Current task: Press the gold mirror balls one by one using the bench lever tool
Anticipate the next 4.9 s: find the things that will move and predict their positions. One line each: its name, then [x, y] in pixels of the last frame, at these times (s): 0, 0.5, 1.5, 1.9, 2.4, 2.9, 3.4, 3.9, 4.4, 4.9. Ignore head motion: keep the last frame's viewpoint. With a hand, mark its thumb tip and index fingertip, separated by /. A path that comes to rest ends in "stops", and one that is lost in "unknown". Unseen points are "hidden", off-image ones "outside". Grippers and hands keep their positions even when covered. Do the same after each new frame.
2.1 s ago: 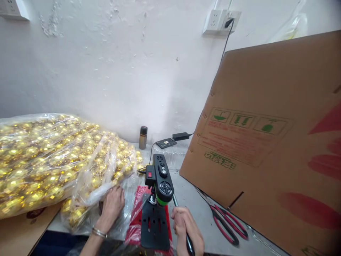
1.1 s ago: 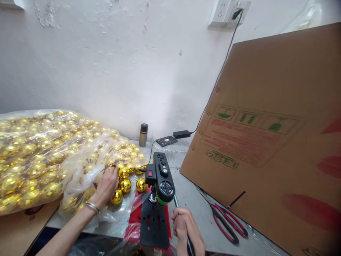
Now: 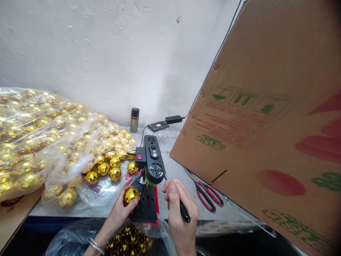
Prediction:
gold mirror ball: [132, 196] [142, 197] [145, 198] [145, 197] [145, 196] [137, 234] hidden hidden hidden hidden
gold mirror ball: [115, 174] [115, 174] [115, 174] [115, 174] [115, 174] [115, 174] [120, 172] [142, 193] [145, 198] [145, 199]
press lever with black grip: [180, 205] [180, 213] [169, 208] [169, 210] [165, 211] [175, 212] [179, 209] [182, 209] [177, 211] [170, 208]
left hand: [137, 195]/[135, 187] [141, 205]/[145, 191] [147, 207]/[147, 195] [147, 207]/[147, 193] [147, 204]/[147, 193] [124, 192]/[124, 179] [125, 171]/[120, 166] [143, 198]/[138, 185] [148, 205]/[146, 191] [147, 207]/[147, 192]
right hand: [171, 185]/[164, 201] [170, 191]/[163, 204] [171, 208]/[158, 216] [170, 207]/[157, 216] [168, 210]/[157, 219] [171, 196]/[164, 213] [173, 189]/[166, 209] [173, 188]/[164, 203] [173, 193]/[161, 209] [171, 206]/[158, 216]

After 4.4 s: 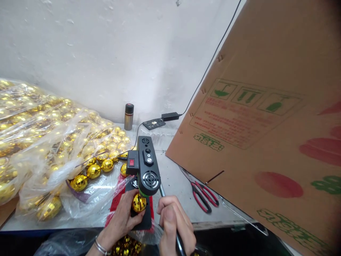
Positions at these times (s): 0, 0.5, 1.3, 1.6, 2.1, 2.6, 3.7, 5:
gold mirror ball: [139, 203] [139, 204] [139, 202] [139, 200] [133, 221] hidden hidden hidden
gold mirror ball: [125, 170] [125, 170] [125, 170] [125, 170] [125, 170] hidden [139, 203] [139, 202]
press lever with black grip: [174, 229] [165, 221] [165, 225] [161, 222] [175, 225] [172, 228] [179, 230] [180, 229]
left hand: [142, 209]/[141, 193] [141, 211]/[141, 194] [141, 209]/[141, 193] [140, 210]/[141, 191] [135, 226]/[133, 200] unknown
right hand: [169, 206]/[156, 226] [167, 219]/[152, 229] [163, 218]/[152, 228] [162, 218]/[151, 226] [168, 202]/[158, 219] [167, 207]/[158, 225] [170, 203]/[158, 222] [171, 201]/[159, 222]

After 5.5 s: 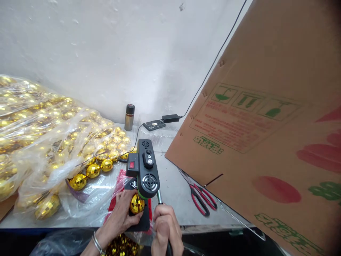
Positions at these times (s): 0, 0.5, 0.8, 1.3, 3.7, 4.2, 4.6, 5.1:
gold mirror ball: [107, 165] [107, 165] [107, 165] [107, 165] [111, 168] [130, 195] [137, 203] [137, 204]
press lever with black grip: [165, 228] [164, 223] [163, 224] [163, 224] [168, 222] [178, 226] [176, 230] [164, 224]
left hand: [137, 212]/[139, 196] [136, 211]/[138, 197] [136, 211]/[138, 197] [137, 211]/[138, 196] [117, 170]/[113, 161] [133, 195]/[130, 187] [138, 209]/[138, 194] [137, 211]/[138, 196]
right hand: [165, 219]/[151, 233] [165, 220]/[150, 231] [165, 220]/[151, 230] [163, 221]/[150, 231] [167, 205]/[155, 232] [169, 198]/[160, 220] [170, 202]/[158, 221] [166, 219]/[151, 232]

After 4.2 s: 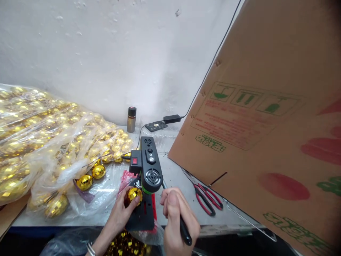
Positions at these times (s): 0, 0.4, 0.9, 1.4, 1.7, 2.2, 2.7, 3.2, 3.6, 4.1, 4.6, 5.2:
gold mirror ball: [134, 196] [142, 203] [142, 203] [142, 203] [142, 202] [137, 217] hidden hidden hidden hidden hidden hidden
gold mirror ball: [98, 171] [98, 171] [98, 171] [98, 171] [98, 171] [98, 171] [99, 169] [125, 195] [139, 200] [142, 203] stops
press lever with black grip: [180, 220] [179, 224] [168, 220] [167, 221] [164, 221] [176, 222] [171, 223] [179, 220] [178, 223] [169, 222] stops
left hand: [137, 195]/[135, 188] [143, 209]/[142, 195] [142, 212]/[142, 197] [142, 210]/[142, 197] [142, 211]/[143, 197] [139, 229]/[137, 204] [102, 173]/[108, 162] [129, 195]/[128, 188] [140, 208]/[141, 191] [145, 211]/[144, 194] [144, 211]/[144, 196] [144, 210]/[143, 197]
right hand: [171, 194]/[163, 215] [172, 198]/[161, 216] [170, 215]/[155, 228] [166, 217]/[154, 227] [163, 219]/[152, 228] [171, 199]/[160, 219] [169, 205]/[158, 229] [171, 193]/[163, 215] [172, 198]/[161, 216] [167, 211]/[156, 229] [167, 216]/[155, 227] [166, 217]/[155, 229]

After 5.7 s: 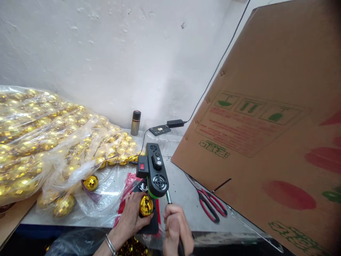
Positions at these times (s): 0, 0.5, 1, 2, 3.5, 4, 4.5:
gold mirror ball: [146, 206] [136, 230] [136, 230] hidden hidden hidden hidden
gold mirror ball: [91, 183] [90, 182] [109, 184] [145, 205] hidden hidden hidden
gold mirror ball: hidden hidden hidden hidden hidden [121, 157] [126, 182]
left hand: [147, 213]/[148, 198] [95, 186]/[99, 179] [112, 184]/[110, 175] [144, 215]/[147, 197] [133, 242]/[138, 224] [128, 157]/[127, 156] [125, 177]/[126, 174]

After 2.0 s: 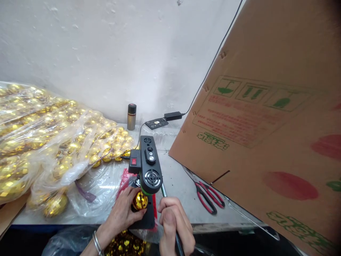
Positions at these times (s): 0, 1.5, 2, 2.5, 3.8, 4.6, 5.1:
gold mirror ball: hidden hidden [116, 153] [121, 178] [142, 202] stops
press lever with black grip: [174, 226] hidden hidden hidden [173, 225] [168, 221] [167, 223]
left hand: [140, 210]/[144, 192] [130, 236]/[135, 219] [124, 153]/[122, 152] [119, 173]/[121, 170] [145, 207]/[142, 193] stops

